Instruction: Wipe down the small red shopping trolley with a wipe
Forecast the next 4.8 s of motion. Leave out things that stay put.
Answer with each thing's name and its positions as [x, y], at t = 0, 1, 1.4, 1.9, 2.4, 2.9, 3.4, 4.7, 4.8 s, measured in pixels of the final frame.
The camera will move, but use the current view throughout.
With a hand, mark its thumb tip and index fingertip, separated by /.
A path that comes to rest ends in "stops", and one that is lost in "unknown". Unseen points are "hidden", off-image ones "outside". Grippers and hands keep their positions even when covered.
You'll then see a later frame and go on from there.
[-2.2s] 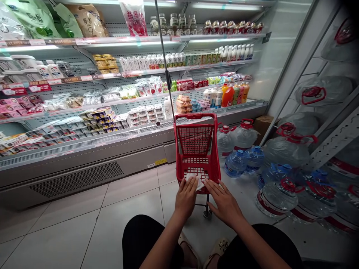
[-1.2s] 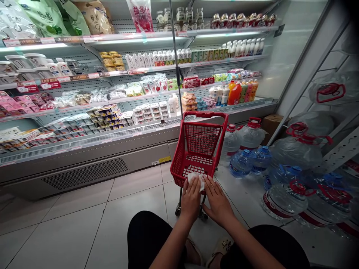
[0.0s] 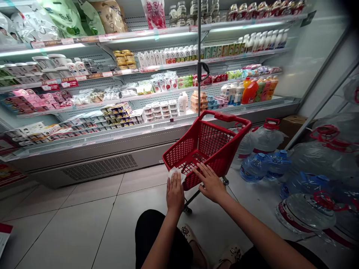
small red shopping trolley: [204, 155] [212, 161] [215, 163] [217, 162] [218, 162] [220, 161] [223, 162] [222, 156] [221, 156]
white wipe: [176, 176] [190, 171] [178, 171] [183, 169] [207, 169] [215, 168] [173, 166] [190, 175] [192, 177]
left hand: [180, 185]/[181, 172] [195, 180]/[195, 167] [184, 181]/[186, 167] [188, 180]/[191, 166] [209, 181]/[214, 166] [217, 181]/[222, 168] [176, 171]/[177, 162] [191, 182]/[192, 171] [194, 185]/[196, 172]
right hand: [201, 183]/[193, 168] [203, 188]/[197, 169] [216, 185]/[208, 167] [225, 185]/[225, 165] [229, 187]/[229, 166] [228, 186]/[227, 166] [231, 185]/[230, 165] [231, 178]/[232, 158] [226, 180]/[227, 159]

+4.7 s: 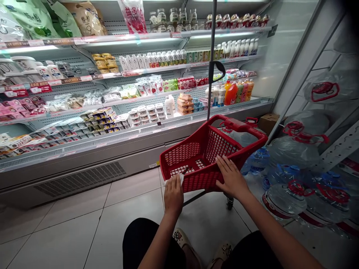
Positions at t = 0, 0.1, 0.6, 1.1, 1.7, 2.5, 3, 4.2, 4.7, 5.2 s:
small red shopping trolley: [206, 158] [206, 157] [200, 158] [197, 160] [195, 156] [199, 158] [200, 162] [205, 164] [200, 166] [198, 165]
white wipe: [177, 179] [180, 181] [192, 187] [197, 199] [174, 175] [204, 189] [187, 166] [214, 177] [169, 162] [194, 172]
left hand: [178, 186]/[179, 174] [181, 189]/[183, 175] [191, 197]/[196, 181] [191, 207]/[201, 195] [172, 181]/[176, 173] [202, 200]/[212, 193] [184, 172]/[193, 166] [208, 184]/[217, 175] [163, 171]/[173, 159] [189, 179]/[196, 169]
right hand: [216, 178]/[216, 158] [212, 180]/[211, 160] [214, 177]/[211, 157] [210, 191]/[200, 174] [197, 200]/[190, 181] [221, 201]/[215, 183] [233, 200]/[230, 182] [223, 198]/[227, 180] [224, 193]/[224, 176] [224, 194]/[222, 177]

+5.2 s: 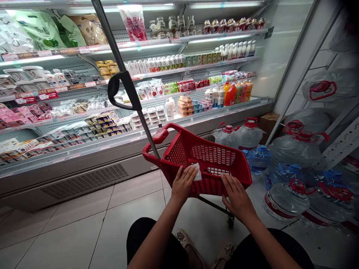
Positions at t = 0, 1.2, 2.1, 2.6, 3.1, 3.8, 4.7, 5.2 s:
small red shopping trolley: [199, 164] [199, 165] [196, 167] [194, 166] [199, 166] [202, 166] [192, 160] [188, 158]
white wipe: [195, 172] [216, 189] [193, 159] [189, 176] [205, 177] [241, 182] [220, 187] [226, 173]
left hand: [190, 179]/[197, 168] [210, 188]/[214, 185] [169, 176]/[172, 167] [166, 182]/[170, 168] [176, 182]/[180, 166] [176, 178]/[180, 161] [193, 179]/[193, 163] [198, 185]/[194, 171]
right hand: [225, 192]/[222, 176] [221, 183]/[217, 171] [190, 161]/[190, 158] [198, 183]/[185, 172] [210, 184]/[202, 171] [245, 190]/[238, 175] [234, 198]/[219, 185] [238, 185]/[223, 174]

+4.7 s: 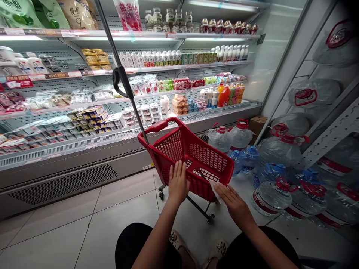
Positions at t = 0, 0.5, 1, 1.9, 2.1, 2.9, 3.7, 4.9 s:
small red shopping trolley: [188, 161] [184, 159] [180, 157] [184, 158] [184, 159] [194, 160] [202, 165] [202, 166]
white wipe: [216, 188] [221, 174] [207, 180] [197, 189] [196, 191] [195, 179] [205, 179] [219, 175]
left hand: [188, 181]/[189, 164] [194, 187]/[190, 173] [192, 191]/[188, 175] [177, 186]/[178, 173] [165, 182]/[166, 170] [183, 186]/[175, 171] [199, 196]/[193, 178] [212, 195]/[207, 176]
right hand: [230, 199]/[215, 187] [233, 186]/[219, 176] [217, 186]/[203, 178] [208, 192]/[194, 184] [208, 197]/[192, 190] [202, 185]/[190, 177] [213, 185]/[201, 175] [231, 183]/[217, 171]

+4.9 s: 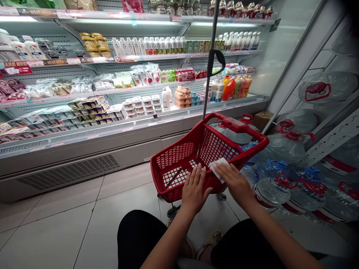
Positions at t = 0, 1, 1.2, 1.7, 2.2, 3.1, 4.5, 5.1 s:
small red shopping trolley: [202, 159] [202, 157] [201, 155] [203, 153] [202, 153] [200, 153] [194, 155] [193, 153]
white wipe: [219, 168] [227, 157] [210, 164] [223, 160] [199, 171] [208, 165] [197, 186] [203, 178]
left hand: [210, 187]/[206, 169] [188, 192]/[183, 175] [188, 189]/[180, 173] [185, 189]/[180, 174] [188, 190]/[181, 174] [195, 193]/[187, 176] [185, 192]/[182, 175] [183, 181]/[181, 168]
right hand: [230, 177]/[217, 165] [234, 167]/[223, 154] [217, 174]/[206, 162] [231, 172]/[221, 158] [206, 179]/[194, 169] [211, 170]/[202, 159] [209, 189]/[195, 183] [210, 187]/[199, 175]

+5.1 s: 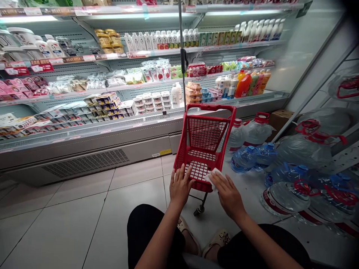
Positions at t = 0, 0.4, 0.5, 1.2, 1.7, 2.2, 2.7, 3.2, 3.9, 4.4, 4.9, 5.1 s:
small red shopping trolley: [203, 150] [205, 150] [206, 150] [209, 149] [210, 147] [208, 147] [206, 146] [199, 149] [195, 152] [192, 157] [194, 156] [195, 156]
white wipe: [214, 177] [210, 181] [222, 182] [226, 181] [213, 182] [205, 177] [201, 177] [203, 177] [192, 163] [213, 175] [190, 167] [192, 167]
left hand: [193, 179]/[191, 165] [194, 186]/[199, 172] [188, 184]/[196, 171] [194, 188]/[204, 174] [203, 187]/[206, 171] [211, 188]/[220, 178] [199, 176]/[205, 172] [199, 177]/[209, 172] [192, 172]/[202, 163] [208, 182]/[218, 171] [189, 175]/[197, 163] [190, 175]/[198, 164]
right hand: [221, 186]/[209, 173] [221, 193]/[208, 179] [230, 192]/[218, 178] [228, 193]/[224, 179] [216, 193]/[217, 176] [222, 189]/[222, 174] [224, 185]/[222, 171] [234, 180]/[234, 166] [223, 183]/[228, 167] [220, 186]/[228, 168] [205, 182]/[215, 163] [196, 183]/[202, 164]

